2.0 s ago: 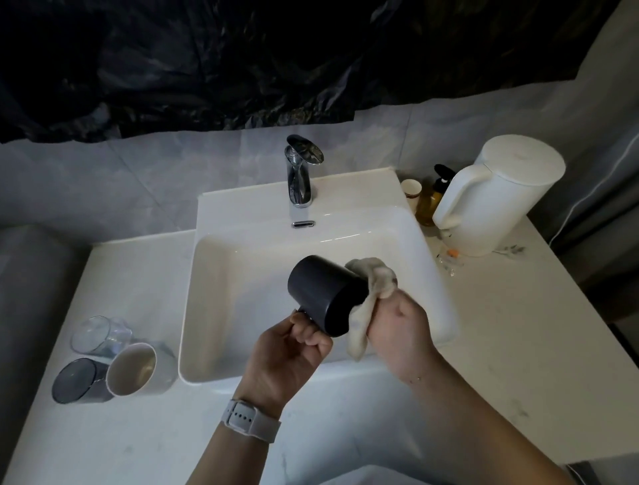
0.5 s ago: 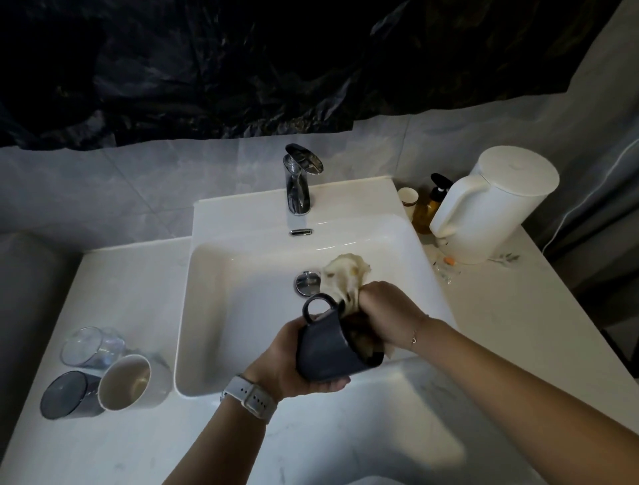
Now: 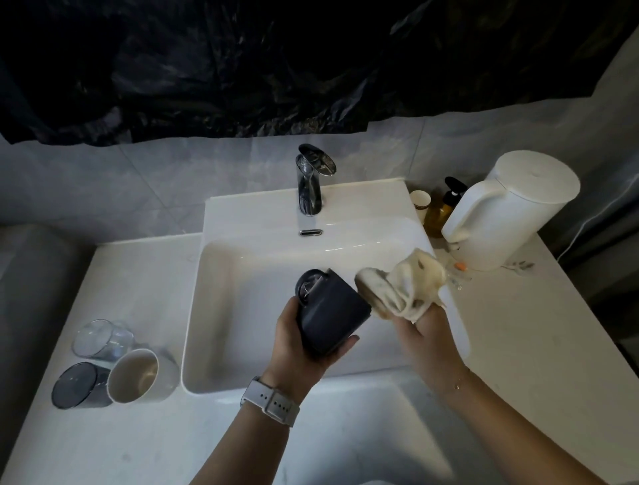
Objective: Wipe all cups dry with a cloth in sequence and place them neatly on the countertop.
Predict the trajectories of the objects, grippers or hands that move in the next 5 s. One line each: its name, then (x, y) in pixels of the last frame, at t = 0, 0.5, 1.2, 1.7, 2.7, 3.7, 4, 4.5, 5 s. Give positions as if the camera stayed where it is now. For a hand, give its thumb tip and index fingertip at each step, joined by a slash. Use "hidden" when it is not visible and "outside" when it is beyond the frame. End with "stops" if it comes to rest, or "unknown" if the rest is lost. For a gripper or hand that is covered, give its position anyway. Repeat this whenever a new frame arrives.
black ceramic mug: (332, 312) (320, 319) (291, 319) (339, 323) (342, 325) (342, 301) (340, 300) (350, 273) (371, 291)
cream patterned cloth: (404, 286) (347, 311) (323, 333) (339, 347) (374, 291) (379, 253) (400, 292) (383, 313) (441, 277)
left hand: (313, 292)/(328, 295) (314, 300)/(337, 302) (279, 316)/(305, 310) (316, 326)/(337, 325) (344, 323)/(358, 325) (304, 289)/(309, 299) (306, 274)/(315, 287) (319, 250)/(322, 267) (340, 274)/(353, 287)
right hand: (391, 301)/(387, 316) (335, 330)/(330, 307) (320, 355)/(307, 328) (326, 370)/(314, 337) (351, 294)/(372, 326) (356, 245)/(350, 276) (371, 274)/(360, 285) (390, 277)/(358, 286) (438, 274)/(452, 307)

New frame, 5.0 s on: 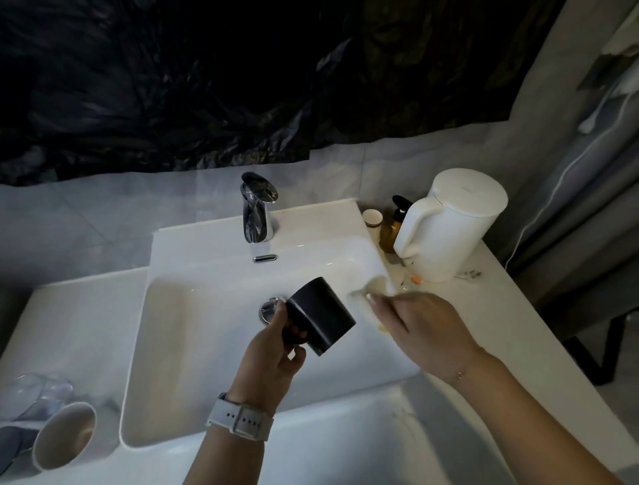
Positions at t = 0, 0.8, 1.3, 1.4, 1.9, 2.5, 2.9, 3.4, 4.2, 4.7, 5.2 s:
black ceramic mug: (318, 316) (309, 319) (310, 310) (305, 307) (341, 276) (349, 299) (262, 347) (49, 438) outside (78, 338) (112, 355)
cream patterned cloth: (373, 300) (325, 291) (342, 302) (339, 314) (387, 336) (438, 333) (423, 354) hidden hidden hidden hidden
left hand: (287, 302)/(299, 314) (279, 311)/(284, 321) (292, 330)/(274, 342) (290, 328)/(280, 337) (313, 273)/(321, 284) (328, 299)/(326, 321) (231, 354)/(220, 389) outside outside outside (54, 435)/(72, 412)
right hand: (374, 295)/(394, 326) (324, 298)/(316, 275) (345, 277)/(333, 273) (346, 281)/(331, 276) (390, 308)/(367, 313) (425, 322)/(421, 312) (353, 360)/(342, 347) (172, 432)/(154, 423) outside (50, 338)/(78, 330) (108, 353)/(106, 345)

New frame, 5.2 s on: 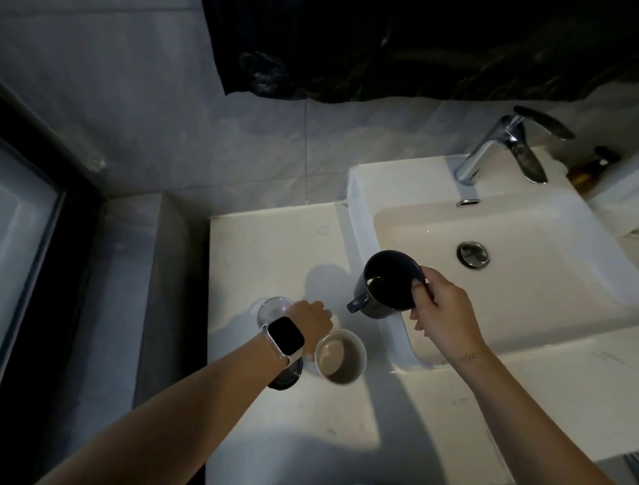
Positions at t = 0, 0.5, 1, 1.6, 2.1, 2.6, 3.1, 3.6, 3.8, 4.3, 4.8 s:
black ceramic mug: (388, 284) (418, 282) (328, 254) (316, 251) (322, 247) (337, 207) stops
white ceramic mug: (339, 356) (354, 328) (271, 230) (274, 238) (279, 240) (298, 208) stops
clear glass cup: (276, 313) (276, 313) (276, 313) (276, 313) (276, 313) (276, 313) (276, 313) (276, 313) (276, 313) (278, 315) (236, 266)
smoky gray glass cup: (287, 375) (287, 375) (287, 375) (287, 375) (287, 375) (287, 375) (287, 375) (283, 364) (288, 365) (338, 342) (284, 258)
left hand: (318, 351)/(320, 333) (336, 328)/(321, 343) (262, 237)/(262, 256) (268, 260)/(275, 267) (277, 262)/(282, 269) (300, 226)/(306, 233) (279, 249)/(281, 244) (247, 336)/(248, 319) (247, 335)/(246, 316) (292, 330)/(259, 299) (257, 274)/(223, 260)
right hand: (417, 281)/(404, 273) (453, 281)/(440, 270) (345, 234)/(340, 229) (331, 240)/(333, 240) (311, 268)/(308, 274) (338, 225)/(335, 226) (336, 257)/(341, 244) (274, 395)/(292, 338) (272, 395)/(288, 348) (322, 366)/(336, 329) (268, 274)/(287, 252)

